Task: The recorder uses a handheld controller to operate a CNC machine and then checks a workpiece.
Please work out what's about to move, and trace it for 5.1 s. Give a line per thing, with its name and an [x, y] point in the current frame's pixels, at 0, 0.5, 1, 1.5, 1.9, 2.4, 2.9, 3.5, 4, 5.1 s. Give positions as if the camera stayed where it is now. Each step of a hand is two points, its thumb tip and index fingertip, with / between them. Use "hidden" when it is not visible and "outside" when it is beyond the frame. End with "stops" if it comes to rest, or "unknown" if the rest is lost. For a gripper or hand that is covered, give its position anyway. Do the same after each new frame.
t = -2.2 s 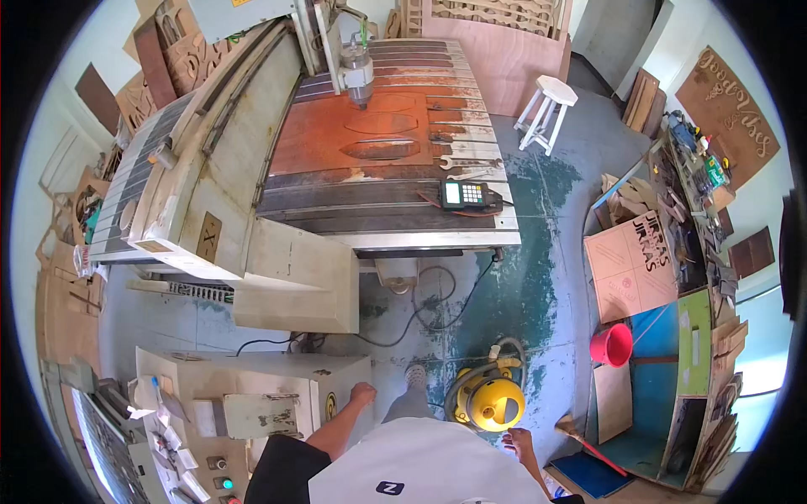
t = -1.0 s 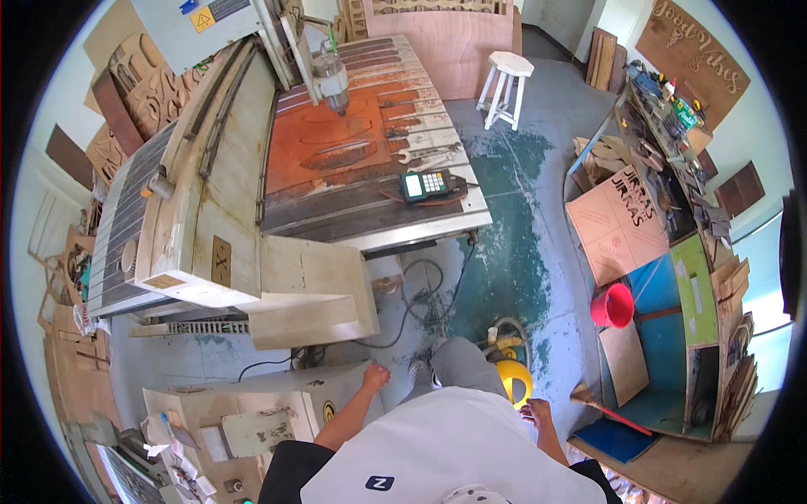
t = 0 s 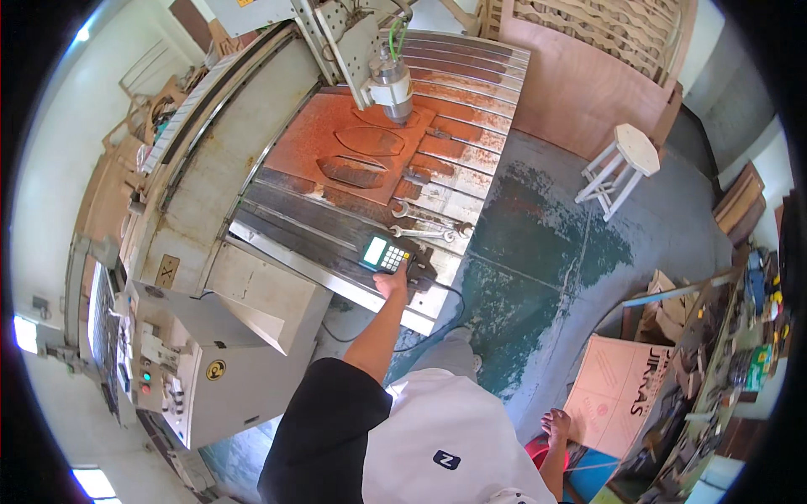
left hand: [406, 261]/[381, 275] [397, 268]/[381, 279] [399, 275]/[380, 288] [391, 280]/[379, 287] stops
right hand: [550, 411]/[550, 409] [575, 353]/[574, 352] [586, 292]/[585, 295] [597, 275]/[595, 278] stops

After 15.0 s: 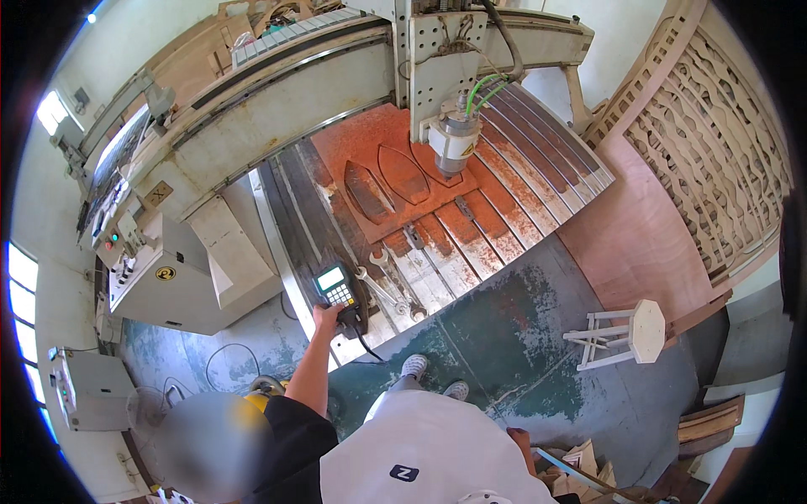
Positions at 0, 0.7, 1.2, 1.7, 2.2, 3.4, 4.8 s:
left hand: [341, 302]/[329, 304] [358, 459]/[358, 459] outside outside outside [192, 485]/[194, 486] [154, 448]/[156, 449]
right hand: [509, 428]/[508, 428] [519, 368]/[519, 369] [428, 387]/[430, 387] [315, 461]/[317, 458] [272, 469]/[268, 463] [207, 428]/[210, 428] [167, 364]/[171, 364]

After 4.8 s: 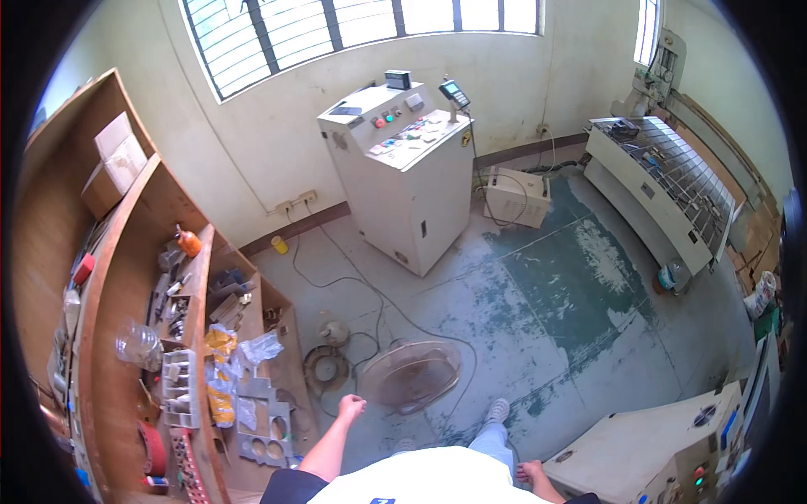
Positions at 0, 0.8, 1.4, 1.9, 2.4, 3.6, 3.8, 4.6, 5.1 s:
left hand: [365, 404]/[364, 403] [466, 335]/[464, 335] [495, 250]/[490, 249] [460, 183]/[452, 176] [433, 163]/[431, 161] [512, 362]/[516, 361] [534, 381]/[540, 378] [550, 447]/[556, 449] [494, 503]/outside
right hand: [519, 463]/[517, 466] [567, 382]/[568, 386] [583, 344]/[583, 347] [569, 257]/[568, 257] [484, 173]/[483, 172] [469, 236]/[465, 236] [470, 265]/[465, 263] [456, 366]/[448, 363] [389, 419]/[386, 414]

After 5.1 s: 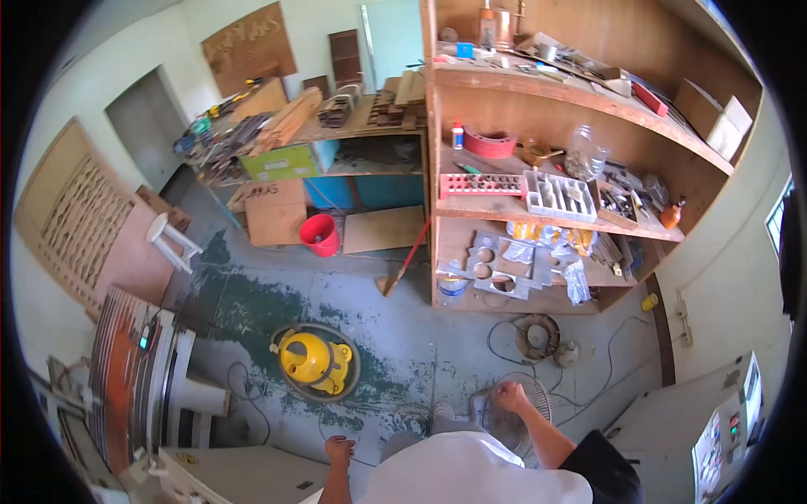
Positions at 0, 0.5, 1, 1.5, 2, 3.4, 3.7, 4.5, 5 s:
left hand: [352, 440]/[347, 442] [316, 410]/[314, 414] [294, 355]/[295, 361] [293, 359]/[296, 359] [262, 288]/[263, 289] [246, 208]/[247, 208] [228, 257]/[229, 260] [180, 246]/[181, 247] [172, 190]/[173, 191]
right hand: [491, 395]/[496, 392] [450, 348]/[456, 344] [391, 308]/[397, 305] [306, 208]/[307, 207] [297, 180]/[298, 185] [304, 174]/[303, 173] [307, 177]/[307, 175] [244, 241]/[249, 243] [229, 237]/[231, 241]

